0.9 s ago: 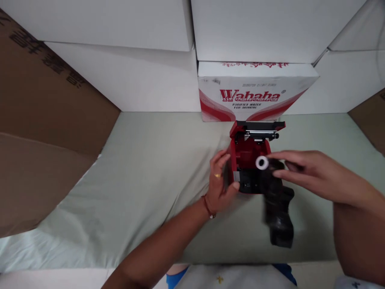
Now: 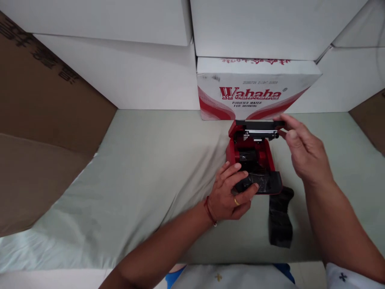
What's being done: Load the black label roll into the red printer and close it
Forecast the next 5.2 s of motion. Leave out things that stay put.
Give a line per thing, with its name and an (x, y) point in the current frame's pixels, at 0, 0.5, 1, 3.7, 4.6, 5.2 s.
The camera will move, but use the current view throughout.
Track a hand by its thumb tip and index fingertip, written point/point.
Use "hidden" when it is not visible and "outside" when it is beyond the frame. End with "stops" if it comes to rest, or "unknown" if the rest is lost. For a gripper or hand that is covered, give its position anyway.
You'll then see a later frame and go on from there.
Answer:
black label roll: (280, 213) (280, 213) (280, 213) (304, 206) (249, 164) (257, 187)
black label roll: (249, 163) (254, 183) (252, 182) (306, 174) stops
left hand: (246, 198)/(259, 189) (245, 199)/(258, 192) (239, 178)/(228, 148) (241, 198)/(239, 179) (256, 208)/(258, 199) (253, 204)/(257, 197)
right hand: (292, 131)/(284, 117) (274, 169)/(260, 162) (271, 192)/(259, 184) (290, 204)/(271, 189) unknown

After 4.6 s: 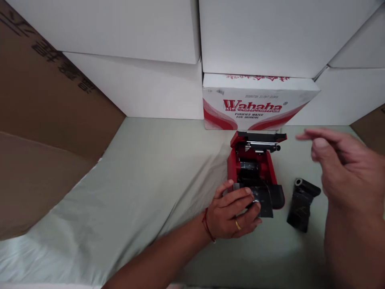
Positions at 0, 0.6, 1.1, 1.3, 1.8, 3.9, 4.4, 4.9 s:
black label roll: (251, 175) (259, 199) (260, 198) (257, 196) (257, 198) (284, 238) stops
black label roll: (303, 199) (303, 199) (303, 199) (303, 199) (303, 199) hidden (251, 172) (251, 175)
left hand: (259, 222)/(260, 213) (255, 218)/(259, 210) (252, 220)/(258, 208) (241, 209)/(242, 185) (237, 187)/(220, 154) (232, 196)/(234, 189) (251, 216)/(267, 209) (252, 214)/(265, 208)

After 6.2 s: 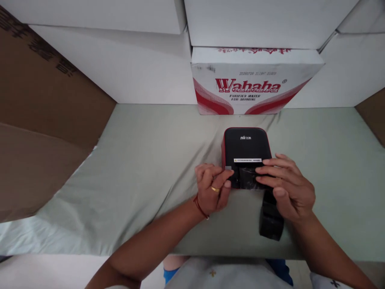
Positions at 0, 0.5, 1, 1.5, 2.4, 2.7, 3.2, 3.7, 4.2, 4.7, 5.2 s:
black label roll: (271, 217) (271, 217) (271, 217) (271, 217) (286, 204) (281, 178) (244, 161) (244, 161) (251, 179) (249, 183) (250, 163)
black label roll: (248, 177) (245, 177) (243, 159) (282, 155) (293, 198) stops
left hand: (227, 181)/(233, 173) (223, 169)/(230, 175) (216, 160)/(221, 156) (220, 152)/(221, 161) (241, 209)/(245, 209) (238, 207)/(246, 213) (247, 205)/(258, 200) (251, 207)/(259, 202) (250, 205)/(258, 201) (229, 175)/(220, 152) (226, 167)/(215, 142)
right hand: (274, 187)/(255, 182) (263, 183)/(252, 186) (249, 151)/(243, 148) (283, 160)/(279, 149) (284, 198)/(271, 189) (276, 171)/(262, 159) (244, 148)/(235, 142) (277, 119)/(266, 108) (263, 167)/(249, 158) (266, 191)/(252, 183) (270, 197)/(258, 188)

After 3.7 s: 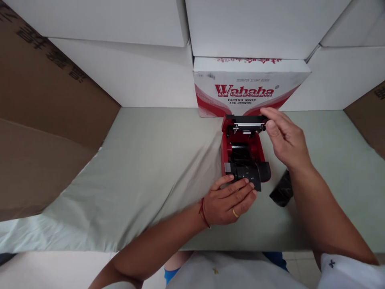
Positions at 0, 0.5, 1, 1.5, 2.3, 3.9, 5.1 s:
black label roll: (242, 157) (248, 174) (247, 176) (246, 159) (240, 156) (266, 203) (266, 203)
black label roll: (283, 189) (283, 189) (283, 189) (283, 189) (283, 189) (289, 168) (243, 155)
left hand: (249, 199)/(256, 195) (248, 197)/(255, 194) (229, 172)/(220, 150) (225, 164)/(215, 142) (258, 249)/(252, 246) (219, 174)/(223, 173) (236, 188)/(252, 175)
right hand: (270, 119)/(261, 110) (260, 164)/(246, 156) (262, 185)/(249, 178) (266, 191)/(254, 182) (244, 151)/(239, 150) (295, 169)/(294, 160) (286, 123)/(282, 110)

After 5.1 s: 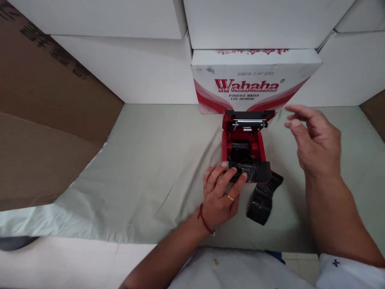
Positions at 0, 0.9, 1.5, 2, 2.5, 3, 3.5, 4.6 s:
black label roll: (242, 155) (245, 173) (245, 172) (245, 172) (242, 158) (242, 155) (242, 155) (246, 151)
left hand: (234, 188)/(249, 176) (232, 188)/(247, 177) (224, 166)/(209, 142) (228, 166)/(211, 142) (224, 159)/(215, 149) (214, 156)/(211, 156) (219, 159)/(216, 158) (232, 165)/(229, 158)
right hand: (288, 122)/(286, 107) (268, 162)/(254, 155) (262, 189)/(249, 183) (261, 185)/(251, 186) (256, 154)/(248, 157) (250, 150)/(247, 148) (248, 154)/(245, 152) (251, 148)/(244, 143)

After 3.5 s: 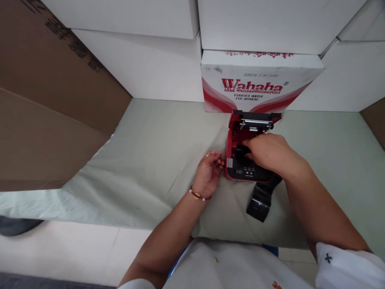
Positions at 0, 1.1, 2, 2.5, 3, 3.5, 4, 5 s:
black label roll: (262, 198) (262, 198) (262, 198) (262, 198) (301, 196) (247, 154) (245, 154) (257, 173)
black label roll: (244, 153) (246, 150) (313, 154) (295, 189) (306, 180) stops
left hand: (221, 155)/(218, 154) (234, 160)/(231, 153) (234, 158)/(228, 154) (228, 153)/(223, 152) (229, 155)/(224, 154) (257, 198)/(258, 179) (253, 187)/(261, 181) (252, 186)/(264, 180)
right hand: (249, 152)/(246, 150) (252, 146)/(246, 141) (322, 154)/(307, 139) (289, 173)/(284, 165) (297, 185)/(290, 168) (253, 146)/(245, 138) (303, 119)/(303, 98) (271, 163)/(258, 155)

